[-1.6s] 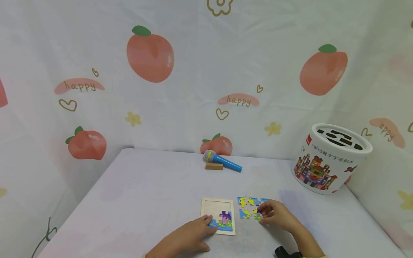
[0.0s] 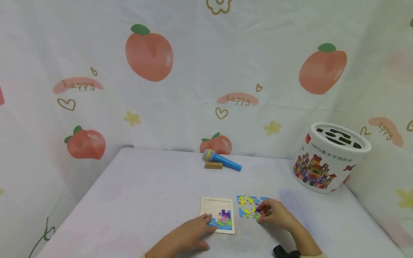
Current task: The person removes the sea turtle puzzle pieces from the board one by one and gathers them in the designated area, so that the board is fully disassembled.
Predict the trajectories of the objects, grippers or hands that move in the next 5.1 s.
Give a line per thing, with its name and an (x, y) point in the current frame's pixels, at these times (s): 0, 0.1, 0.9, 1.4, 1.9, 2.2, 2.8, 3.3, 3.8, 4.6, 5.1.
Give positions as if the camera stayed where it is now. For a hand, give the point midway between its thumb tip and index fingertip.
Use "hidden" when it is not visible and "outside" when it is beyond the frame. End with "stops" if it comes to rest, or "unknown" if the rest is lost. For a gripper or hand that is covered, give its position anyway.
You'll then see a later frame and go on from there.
purple and pink puzzle piece: (225, 214) (225, 214) (225, 214) (223, 214) (224, 214) (224, 214) (226, 215) (231, 213) (242, 213) (259, 214) (268, 214)
left hand: (213, 242) (213, 242) (221, 240) stops
right hand: (256, 218) (256, 217) (226, 211) (219, 216) (222, 213) (223, 214) (225, 214) (231, 212) (241, 211) (259, 212) (269, 214)

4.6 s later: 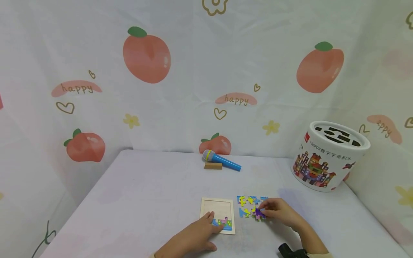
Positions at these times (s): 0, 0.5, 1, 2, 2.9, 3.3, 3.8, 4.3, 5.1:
purple and pink puzzle piece: (259, 214) (268, 214) stops
right hand: (259, 212) (269, 213) (270, 212) (270, 217) (234, 212) (210, 214) (203, 222) (205, 222) (205, 218)

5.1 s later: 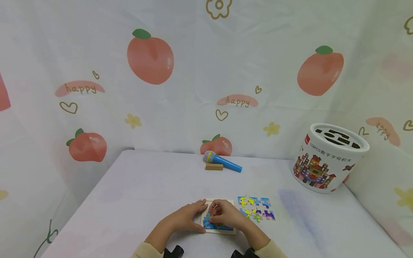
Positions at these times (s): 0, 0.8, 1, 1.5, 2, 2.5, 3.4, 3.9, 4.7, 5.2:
blue corner puzzle piece: (208, 222) (232, 225) (238, 225) (246, 227) (247, 227) (248, 227) (246, 226) (247, 230) stops
right hand: (207, 218) (230, 222) (236, 223) (244, 224) (247, 226) (249, 233) (244, 228) (230, 220) (216, 224) (217, 226)

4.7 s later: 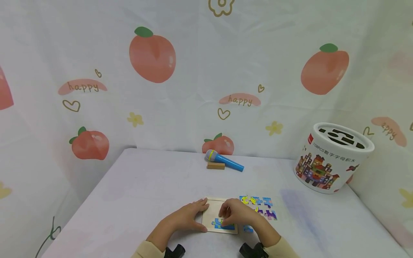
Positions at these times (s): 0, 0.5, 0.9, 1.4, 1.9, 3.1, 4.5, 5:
blue and green edge puzzle piece: (219, 224) (219, 224) (219, 224) (219, 223) (219, 222) (247, 224) (261, 228) (262, 228)
right hand: (218, 223) (218, 225) (219, 225) (219, 225) (219, 221) (247, 223) (263, 228) (264, 233)

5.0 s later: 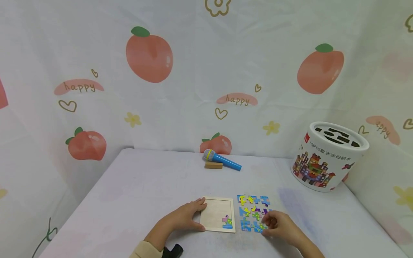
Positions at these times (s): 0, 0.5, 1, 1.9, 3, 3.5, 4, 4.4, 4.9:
pink, green and blue corner puzzle piece: (227, 223) (227, 223) (227, 223) (227, 223) (228, 223) (229, 223) (242, 227) (254, 228) (266, 229)
right hand: (261, 232) (261, 231) (261, 227) (228, 221) (225, 221) (227, 219) (240, 223) (252, 225) (263, 225)

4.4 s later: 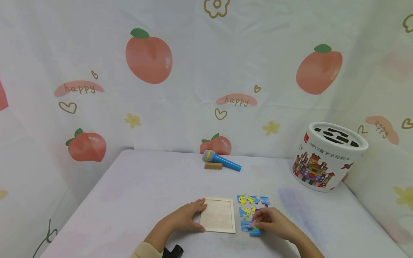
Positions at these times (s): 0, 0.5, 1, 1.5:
pink, green and blue corner puzzle piece: (254, 229) (265, 229) (273, 227) (273, 226)
right hand: (252, 225) (263, 225) (272, 224) (275, 225)

